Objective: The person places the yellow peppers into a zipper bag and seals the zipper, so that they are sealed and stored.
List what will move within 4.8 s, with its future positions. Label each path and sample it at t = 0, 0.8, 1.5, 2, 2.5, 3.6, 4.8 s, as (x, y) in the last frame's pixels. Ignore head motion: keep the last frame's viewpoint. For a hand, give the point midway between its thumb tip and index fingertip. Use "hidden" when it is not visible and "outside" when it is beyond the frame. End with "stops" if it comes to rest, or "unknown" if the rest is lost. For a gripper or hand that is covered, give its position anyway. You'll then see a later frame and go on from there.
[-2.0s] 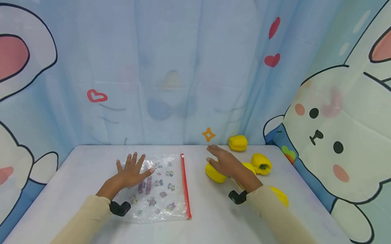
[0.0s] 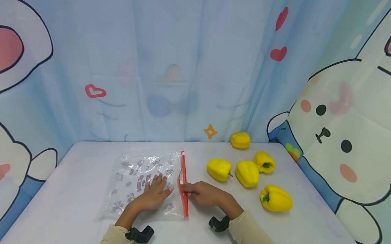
left hand: (180, 180) (177, 179) (182, 186) (176, 177) (171, 171) stops
right hand: (196, 189) (196, 190) (195, 192) (196, 191) (198, 190) (225, 157) (227, 161)

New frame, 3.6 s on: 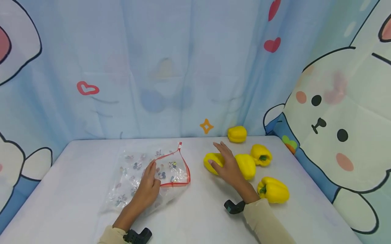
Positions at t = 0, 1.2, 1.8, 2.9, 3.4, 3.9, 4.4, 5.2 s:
clear zipper bag with red zipper: (147, 180) (150, 178) (152, 178) (158, 179) (158, 178) (158, 178) (157, 180) (154, 179)
yellow bell pepper: (214, 163) (212, 164) (204, 156) (188, 169) (184, 176) (182, 178) (180, 184) (171, 184)
left hand: (168, 168) (170, 166) (174, 166) (181, 166) (182, 169) (182, 168) (183, 168) (177, 165)
right hand: (221, 151) (223, 156) (219, 151) (202, 164) (197, 169) (197, 167) (193, 175) (196, 170)

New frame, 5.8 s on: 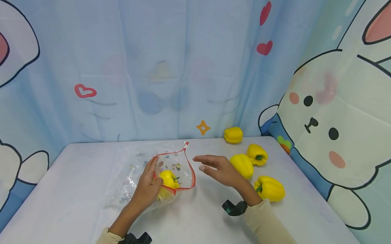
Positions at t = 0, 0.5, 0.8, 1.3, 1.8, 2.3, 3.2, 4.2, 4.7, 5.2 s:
yellow bell pepper: (242, 166) (242, 166) (242, 166) (242, 166) (242, 166) (237, 166) (230, 163) (213, 159) (208, 162) (203, 167)
right hand: (208, 161) (222, 155) (233, 151) (245, 149) (251, 150) (247, 154) (238, 156) (223, 153) (219, 156) (214, 161)

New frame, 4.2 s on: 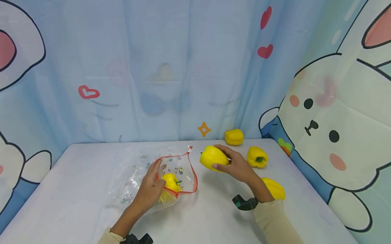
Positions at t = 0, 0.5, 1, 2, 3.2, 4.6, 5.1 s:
yellow bell pepper: (169, 185) (169, 185) (172, 186) (171, 190) (151, 184) (141, 183) (139, 183)
yellow bell pepper: (214, 159) (209, 161) (204, 166) (189, 181) (183, 181) (171, 186) (169, 185)
left hand: (176, 166) (176, 167) (178, 167) (182, 170) (182, 171) (174, 165) (172, 164)
right hand: (224, 154) (219, 157) (215, 162) (199, 174) (193, 175) (192, 174) (200, 168)

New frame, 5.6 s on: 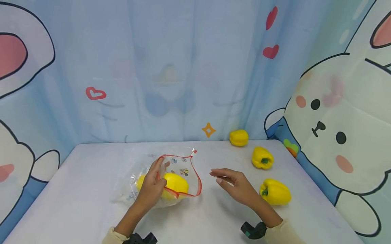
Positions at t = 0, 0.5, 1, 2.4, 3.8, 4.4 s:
yellow bell pepper: (276, 192) (276, 192) (276, 192) (272, 191) (233, 177) (216, 180)
right hand: (223, 173) (247, 178) (271, 176) (279, 183) (244, 171) (227, 172)

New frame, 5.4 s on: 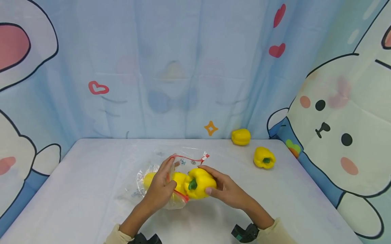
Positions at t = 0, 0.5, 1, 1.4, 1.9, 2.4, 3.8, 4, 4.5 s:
clear zipper bag with red zipper: (164, 180) (164, 182) (163, 181) (158, 180) (156, 178) (155, 177) (152, 176) (158, 175) (159, 174)
yellow bell pepper: (151, 181) (149, 182) (146, 181) (141, 180) (138, 180) (137, 179) (133, 178) (141, 175) (142, 176)
yellow bell pepper: (200, 184) (192, 183) (189, 181) (184, 176) (180, 176) (178, 172) (176, 177) (180, 172) (179, 170)
left hand: (187, 165) (194, 170) (194, 170) (191, 168) (184, 163) (184, 164) (184, 164) (186, 166) (184, 163)
right hand: (211, 175) (204, 174) (200, 173) (193, 170) (196, 165) (194, 167) (190, 170) (193, 165) (199, 163)

